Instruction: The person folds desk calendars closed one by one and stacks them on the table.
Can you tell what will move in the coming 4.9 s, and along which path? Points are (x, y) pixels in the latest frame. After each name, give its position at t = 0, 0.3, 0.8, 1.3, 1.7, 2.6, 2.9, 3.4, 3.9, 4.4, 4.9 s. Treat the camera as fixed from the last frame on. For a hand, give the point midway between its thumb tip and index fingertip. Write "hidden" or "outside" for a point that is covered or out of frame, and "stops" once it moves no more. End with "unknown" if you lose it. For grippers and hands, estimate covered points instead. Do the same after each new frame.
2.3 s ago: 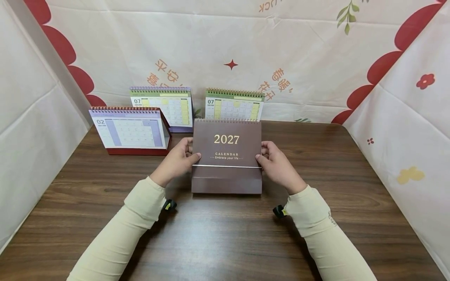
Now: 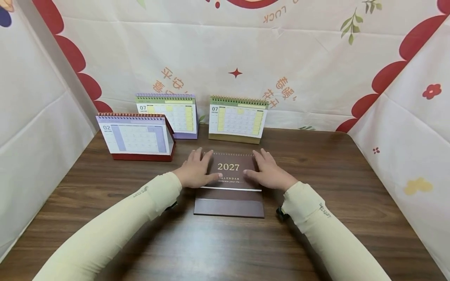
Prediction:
brown 2027 desk calendar: (229, 183) (229, 183) (229, 184) hidden hidden (229, 183) (229, 183) (235, 179) (257, 176) (293, 180) (311, 187)
right hand: (257, 161) (252, 165) (250, 169) unknown

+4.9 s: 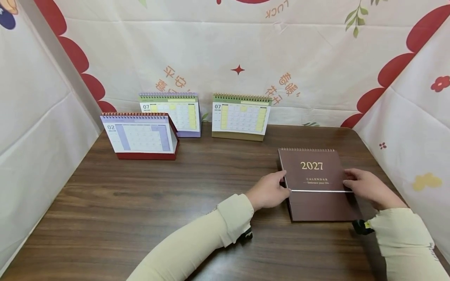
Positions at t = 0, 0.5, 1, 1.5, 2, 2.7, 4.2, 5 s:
brown 2027 desk calendar: (316, 184) (324, 190) (321, 193) (321, 193) (332, 191) stops
left hand: (296, 180) (308, 190) (309, 196) (300, 187) (251, 144) (224, 109) stops
right hand: (351, 176) (360, 182) (358, 184) (356, 180) (346, 157) (289, 117) (272, 121) (267, 132)

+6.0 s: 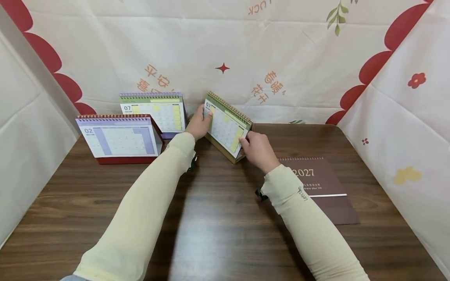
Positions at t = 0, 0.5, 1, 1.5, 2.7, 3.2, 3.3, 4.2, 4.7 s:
right hand: (247, 141) (245, 143) (256, 140) (255, 133) (248, 116) (247, 118) (247, 119) (248, 120) (249, 125)

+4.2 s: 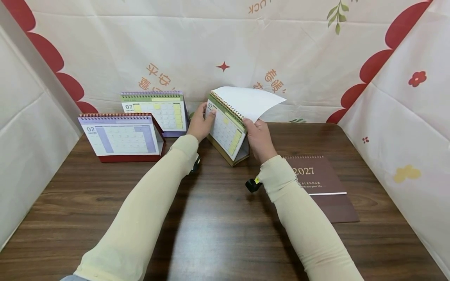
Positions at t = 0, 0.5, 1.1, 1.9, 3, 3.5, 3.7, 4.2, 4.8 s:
left hand: (220, 106) (219, 106) (220, 106) (217, 101) (204, 78) (213, 100) (222, 100) (229, 100) (226, 105)
right hand: (248, 119) (249, 123) (254, 125) (248, 118) (248, 119) (248, 116) (249, 116) (248, 117) (247, 121)

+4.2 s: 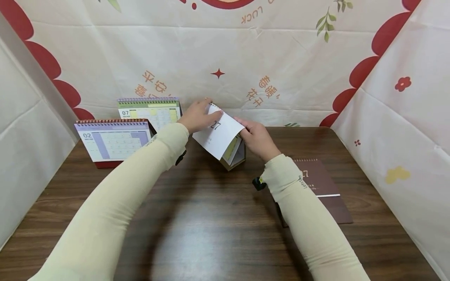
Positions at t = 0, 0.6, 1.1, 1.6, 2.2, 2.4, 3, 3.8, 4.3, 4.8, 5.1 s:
tan desk calendar with white cover: (221, 135) (223, 135) (222, 135) (222, 135) (223, 135) (223, 134) (222, 134) (225, 132) (226, 140) (220, 145) (221, 146)
left hand: (224, 105) (222, 110) (223, 109) (222, 108) (222, 109) (217, 109) (213, 121) (204, 122) (200, 136) (194, 144) (195, 150)
right hand: (242, 121) (241, 126) (243, 130) (243, 134) (248, 142) (247, 145) (245, 150) (258, 140) (264, 142) stops

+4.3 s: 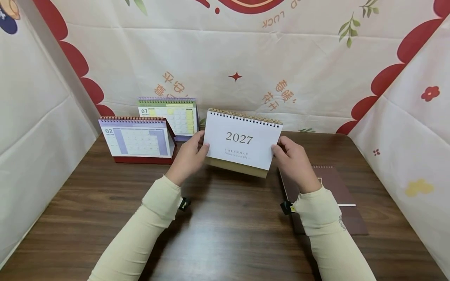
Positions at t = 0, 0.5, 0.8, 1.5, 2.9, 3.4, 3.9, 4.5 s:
tan desk calendar with white cover: (241, 143) (235, 147) (236, 149) (237, 146) (238, 149) (235, 158) (235, 164) (232, 180)
left hand: (216, 137) (209, 145) (210, 150) (211, 148) (213, 148) (211, 149) (212, 156) (211, 170)
right hand: (279, 146) (275, 150) (277, 148) (279, 147) (280, 138) (275, 148) (271, 156) (269, 175)

